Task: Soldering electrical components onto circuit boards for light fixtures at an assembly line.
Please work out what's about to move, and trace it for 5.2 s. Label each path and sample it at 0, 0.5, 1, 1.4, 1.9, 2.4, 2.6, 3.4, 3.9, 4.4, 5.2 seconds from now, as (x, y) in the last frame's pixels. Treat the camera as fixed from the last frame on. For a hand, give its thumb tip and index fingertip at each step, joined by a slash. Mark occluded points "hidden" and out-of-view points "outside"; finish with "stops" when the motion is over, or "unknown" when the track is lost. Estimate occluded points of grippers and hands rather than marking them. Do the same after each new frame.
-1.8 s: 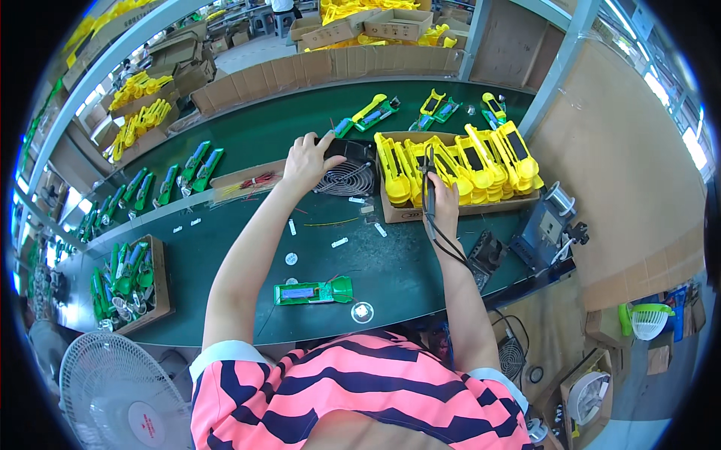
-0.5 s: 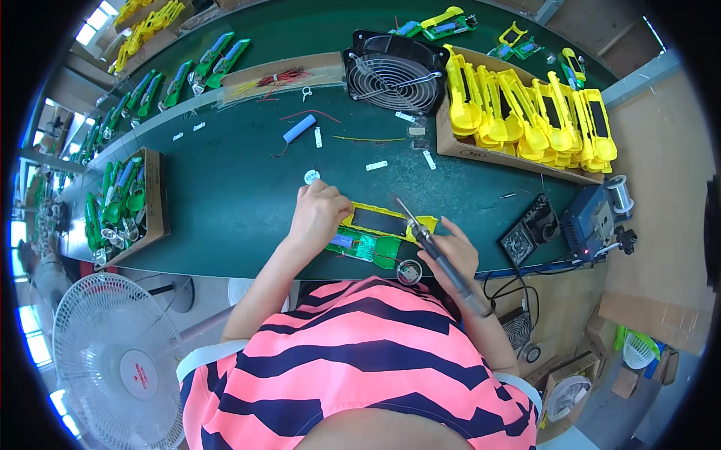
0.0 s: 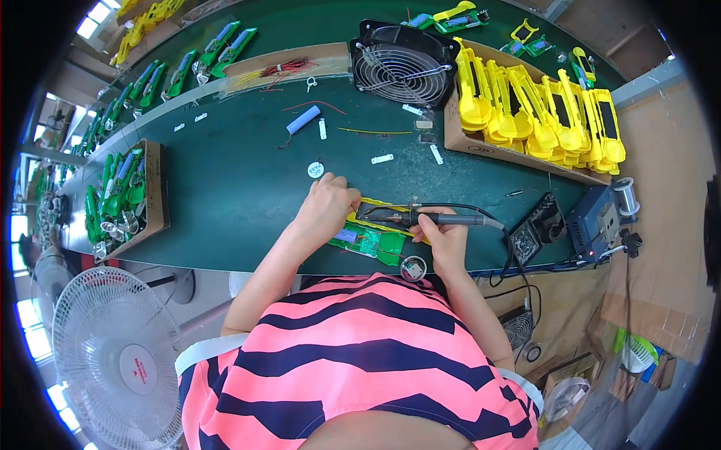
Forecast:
soldering iron: (434, 218) (435, 219) (450, 245) (455, 241) (447, 230) (473, 233) (469, 225) (475, 243) (411, 237) (422, 229) (450, 269)
yellow housing with solar panel: (385, 218) (384, 217) (390, 217) (392, 219) (389, 212) (387, 208) (388, 209) (386, 209) (386, 209) (392, 192) (392, 192)
green housing with circuit board: (367, 241) (367, 241) (367, 241) (367, 241) (367, 241) (367, 241) (367, 241) (367, 241) (367, 241) (380, 229) (376, 223)
left hand: (349, 207)/(350, 206) (347, 206)/(350, 207) (347, 203)/(349, 204) (347, 205)/(352, 202) (385, 232)/(391, 227) (377, 216)/(380, 215) (377, 216)/(380, 214) (376, 215)/(379, 213) (376, 217)/(378, 214) (347, 236)/(359, 219) (373, 233)/(373, 228)
right hand: (419, 216)/(419, 210) (420, 218)/(421, 211) (432, 242)/(443, 223) (431, 245)/(448, 218) (424, 238)/(438, 207) (450, 233)/(455, 222) (447, 226)/(449, 216) (451, 240)/(454, 227) (390, 261)/(412, 215) (401, 251)/(417, 206) (430, 262)/(437, 250)

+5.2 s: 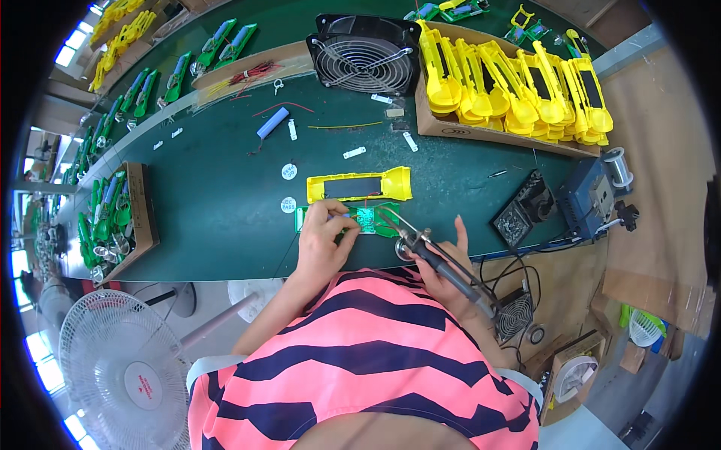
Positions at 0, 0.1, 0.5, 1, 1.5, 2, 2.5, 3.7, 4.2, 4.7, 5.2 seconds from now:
soldering iron: (436, 261) (443, 261) (442, 250) (441, 249) (450, 251) (450, 255) (445, 254) (444, 252) (444, 252) (467, 250) (488, 246)
yellow housing with solar panel: (358, 187) (358, 187) (358, 187) (358, 187) (358, 187) (358, 187) (358, 187) (358, 187) (358, 187) (358, 187) (350, 203)
left hand: (354, 229)/(353, 225) (350, 229)/(348, 225) (350, 228)/(348, 225) (351, 226)/(349, 225) (351, 224)/(349, 222) (347, 235)/(333, 230) (336, 231)/(344, 217) (348, 243)/(358, 230) unknown
right hand: (414, 255)/(420, 242) (421, 257)/(427, 244) (424, 247)/(431, 235) (419, 247)/(426, 234) (430, 246)/(435, 236) (428, 251)/(434, 240) (424, 252)/(429, 240) (422, 251)/(430, 237) (423, 250)/(430, 237) (443, 245)/(450, 232) (474, 234)/(477, 229)

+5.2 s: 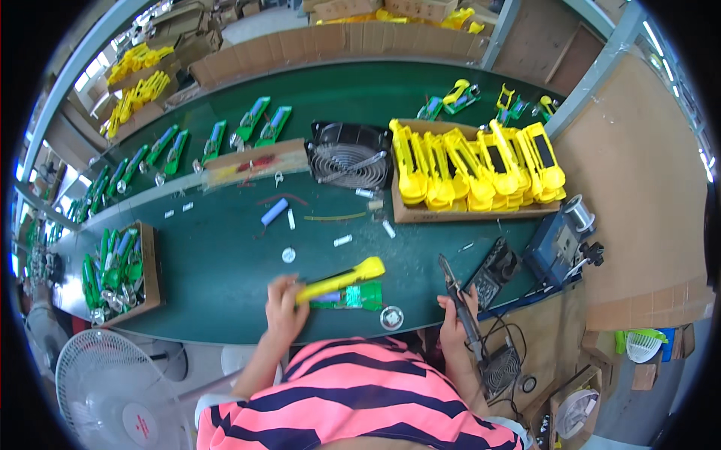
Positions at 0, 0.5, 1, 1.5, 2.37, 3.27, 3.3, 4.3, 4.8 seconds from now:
soldering iron: (462, 308) (455, 304) (454, 307) (458, 298) (475, 242) (409, 318) (408, 318) (403, 292) (423, 306)
yellow housing with solar panel: (339, 281) (305, 93) (345, 100) stops
green housing with circuit board: (344, 298) (325, 104) (356, 104) stops
yellow housing with solar panel: hidden hidden hidden hidden (434, 215) (364, 293) (363, 292) (360, 294) (365, 297)
green housing with circuit board: (274, 125) (274, 121) (275, 117) (276, 113) (335, 314) stops
left hand: (306, 297)/(301, 284) (287, 139)/(274, 119) (314, 114)/(290, 116) (283, 98)/(273, 74) (313, 312)/(308, 303) (324, 291)/(325, 285) (324, 290)/(326, 284) (324, 285)/(327, 285) (319, 285)/(323, 283)
right hand: (449, 300)/(450, 295) (445, 294)/(445, 290) (446, 300)/(450, 296) (446, 286)/(448, 281) (452, 245)/(460, 223) (394, 319)/(394, 306) (394, 318)/(395, 304) (385, 292)/(386, 287) (409, 304)/(413, 292)

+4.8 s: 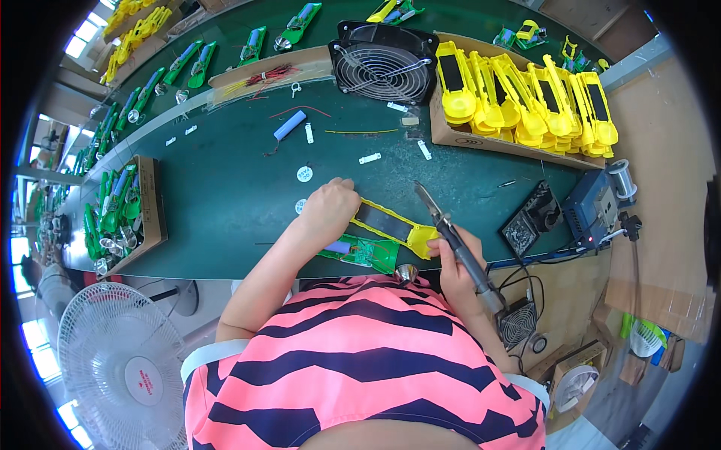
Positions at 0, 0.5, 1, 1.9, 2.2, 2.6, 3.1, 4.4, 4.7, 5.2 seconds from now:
soldering iron: (456, 244) (449, 249) (449, 249) (467, 227) (458, 227) (462, 231) (409, 249) (458, 262) (453, 262) (453, 260)
yellow housing with solar panel: (391, 226) (390, 226) (386, 225) (376, 218) (374, 218) (375, 217) (376, 216) (377, 198) stops
left hand: (339, 209)/(343, 207) (345, 209)/(346, 209) (373, 259)/(381, 249) (373, 222)/(373, 221) (373, 222)/(373, 221) unknown
right hand: (440, 240)/(447, 227) (424, 262)/(443, 232) (424, 260)/(442, 230) (450, 229)/(452, 221) (437, 229)/(439, 222) (442, 232)/(444, 224) (385, 277)/(402, 230) (441, 258)/(450, 244) (436, 259)/(444, 246) (436, 257)/(443, 247)

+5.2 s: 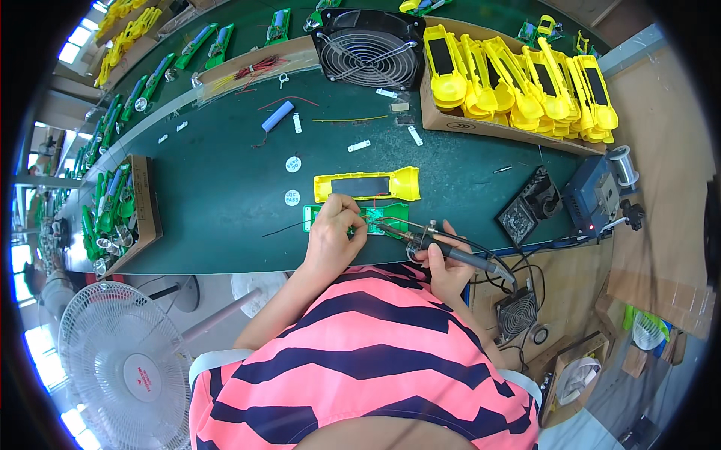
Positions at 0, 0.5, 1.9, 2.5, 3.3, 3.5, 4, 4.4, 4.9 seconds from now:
left hand: (359, 228)/(358, 226) (360, 226)/(357, 221) (360, 227)/(356, 225) (360, 226)/(357, 223) (303, 233)/(296, 230) (333, 241)/(348, 222) (357, 241)/(365, 228) (354, 243)/(365, 230) (352, 242)/(365, 231)

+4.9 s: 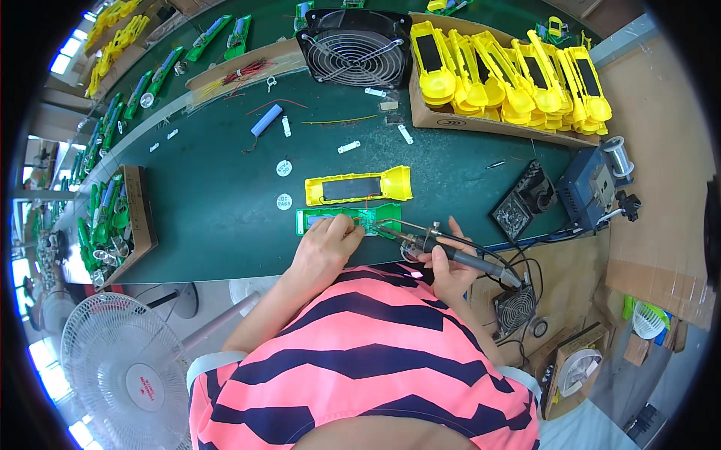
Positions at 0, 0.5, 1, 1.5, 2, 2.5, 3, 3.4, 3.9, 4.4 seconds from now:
soldering iron: (451, 252) (445, 251) (452, 249) (480, 247) (496, 230) (487, 233) (488, 233) (490, 217) (468, 79) (505, 225)
yellow housing with solar panel: (358, 187) (358, 187) (358, 187) (361, 185) (351, 204) outside outside stops
green housing with circuit board: (350, 220) (350, 220) (350, 220) (350, 220) (362, 225) outside outside stops
green housing with circuit board: (303, 13) (303, 13) (303, 13) (303, 13) (303, 13) (303, 13) (303, 13) outside (346, 240) (329, 239)
left hand: (345, 243)/(358, 232) (346, 242)/(357, 231) (346, 242)/(357, 231) (331, 208)/(338, 192) (323, 238)/(310, 219) (274, 12)/(254, 3) (327, 17)/(343, 10) (257, 8)/outside (335, 265)/(329, 211) (381, 252)/(383, 244)
right hand: (429, 249)/(433, 239) (425, 247)/(430, 237) (429, 244)/(436, 234) (462, 237)/(468, 225) (485, 223)/(490, 213) (477, 223)/(474, 220) (478, 225)/(472, 223) (478, 195)/(475, 190) (464, 70)/(467, 50) (485, 202)/(497, 190)

